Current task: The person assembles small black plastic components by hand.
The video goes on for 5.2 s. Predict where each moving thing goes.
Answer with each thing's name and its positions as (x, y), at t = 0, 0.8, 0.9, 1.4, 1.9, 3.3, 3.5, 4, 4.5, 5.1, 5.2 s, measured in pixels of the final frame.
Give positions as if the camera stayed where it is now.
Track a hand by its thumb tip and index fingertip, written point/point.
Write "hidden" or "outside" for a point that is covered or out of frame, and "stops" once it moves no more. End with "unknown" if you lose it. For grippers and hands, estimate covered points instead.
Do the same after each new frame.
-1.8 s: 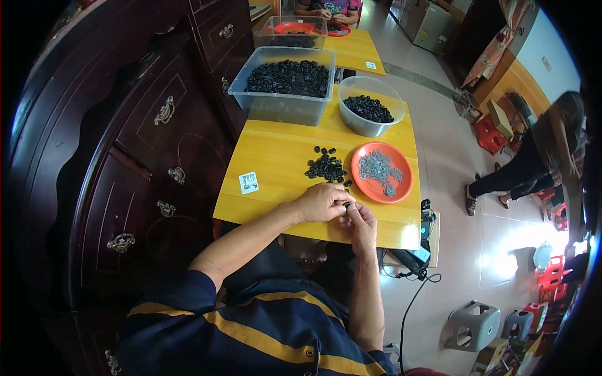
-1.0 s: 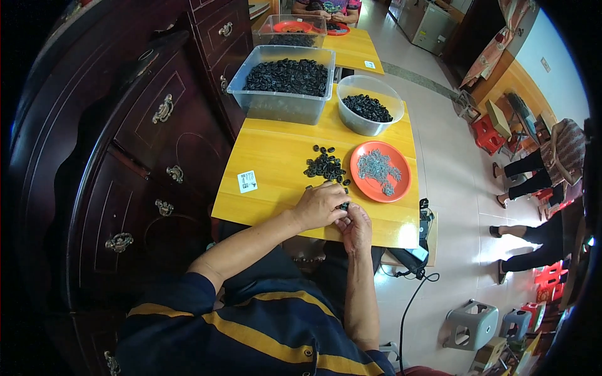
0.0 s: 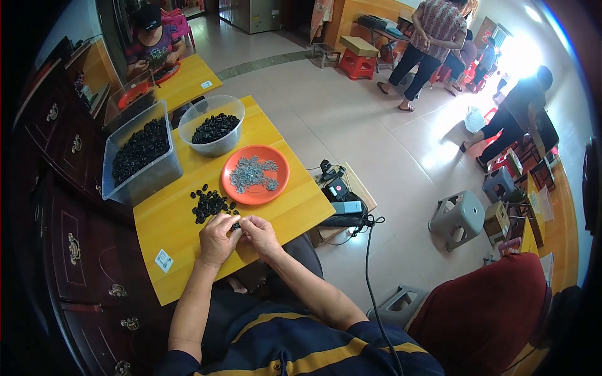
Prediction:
left hand: (239, 228)/(238, 217) (239, 226)/(238, 216) (239, 227)/(239, 216) (238, 230)/(236, 217) (233, 233)/(233, 222) (238, 229)/(235, 223) (237, 229)/(233, 221) (218, 225)/(218, 220) (202, 218)/(202, 205) stops

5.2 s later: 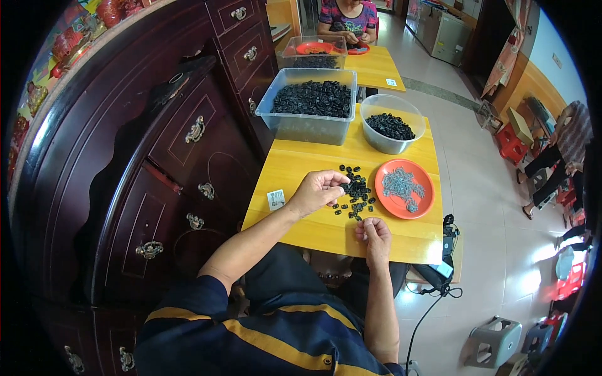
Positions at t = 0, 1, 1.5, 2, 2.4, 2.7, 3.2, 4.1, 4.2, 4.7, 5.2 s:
small black plastic component: hidden hidden hidden hidden (358, 218) (370, 221) (374, 223) (369, 224) stops
left hand: (343, 190)/(348, 184) (332, 192)/(335, 186) (337, 202)/(337, 199) (333, 205)/(331, 204) (354, 216)/(355, 213) (367, 220)/(368, 220) (375, 216)/(377, 213) (384, 201)/(383, 199) (384, 200)/(383, 198) (388, 200)/(387, 198) (392, 199)/(391, 197)

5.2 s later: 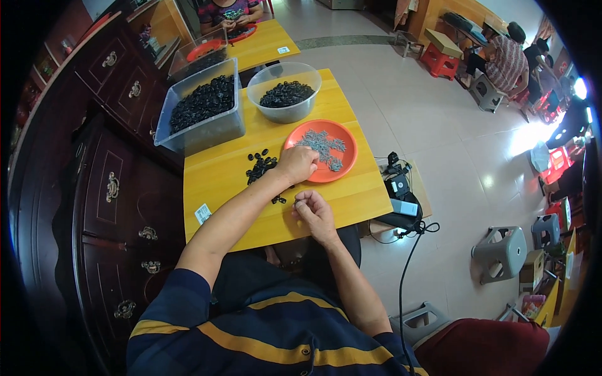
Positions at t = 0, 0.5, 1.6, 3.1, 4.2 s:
left hand: (314, 166)/(313, 164) (313, 162)/(313, 161) (329, 166)/(328, 166) stops

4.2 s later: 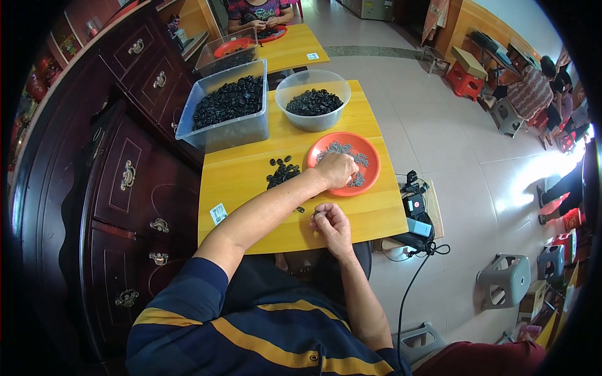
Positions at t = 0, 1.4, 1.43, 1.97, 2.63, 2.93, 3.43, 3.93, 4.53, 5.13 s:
tiny silver metal piece: hidden hidden hidden (318, 211) (297, 211) (295, 211) (303, 211) (304, 211) (305, 213) hidden
left hand: (349, 177)/(348, 176) (315, 211)/(312, 209) (314, 210)/(311, 208) (315, 212)/(315, 211) (295, 214)/(295, 215) (294, 214)/(294, 215) (299, 213)/(299, 214) (300, 213)/(300, 214) (301, 214)/(300, 215) (278, 195)/(279, 189)

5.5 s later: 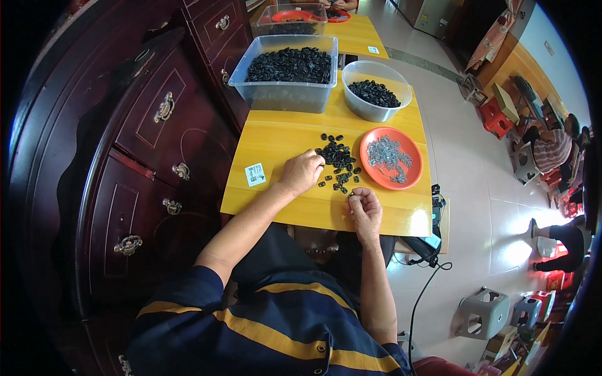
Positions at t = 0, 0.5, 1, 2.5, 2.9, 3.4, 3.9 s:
small black plastic cap: hidden (337, 178) (347, 188) (349, 190) hidden hidden hidden
left hand: (321, 166)/(321, 164) (336, 179)/(338, 179) (343, 190)/(348, 187) (347, 193)/(355, 187) (356, 197)/(363, 179) (354, 197)/(359, 185) (353, 195)/(356, 186)

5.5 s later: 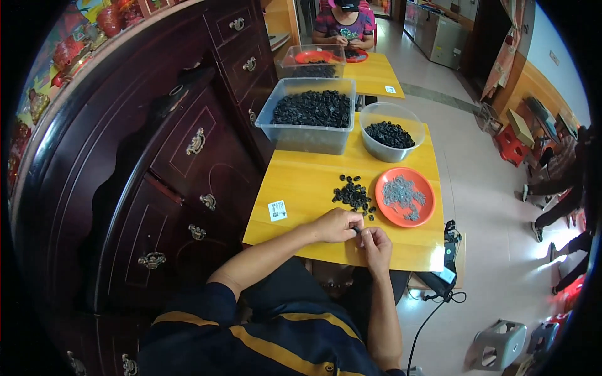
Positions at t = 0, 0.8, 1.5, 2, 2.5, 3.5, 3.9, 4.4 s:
small black plastic component: hidden (344, 213) (365, 227) (360, 229) (358, 229) (365, 229) stops
left hand: (355, 234)/(358, 229) (344, 217)/(343, 212) (362, 228)/(363, 226) (384, 202)/(383, 199) (385, 202)/(384, 201) (357, 225)/(360, 219) stops

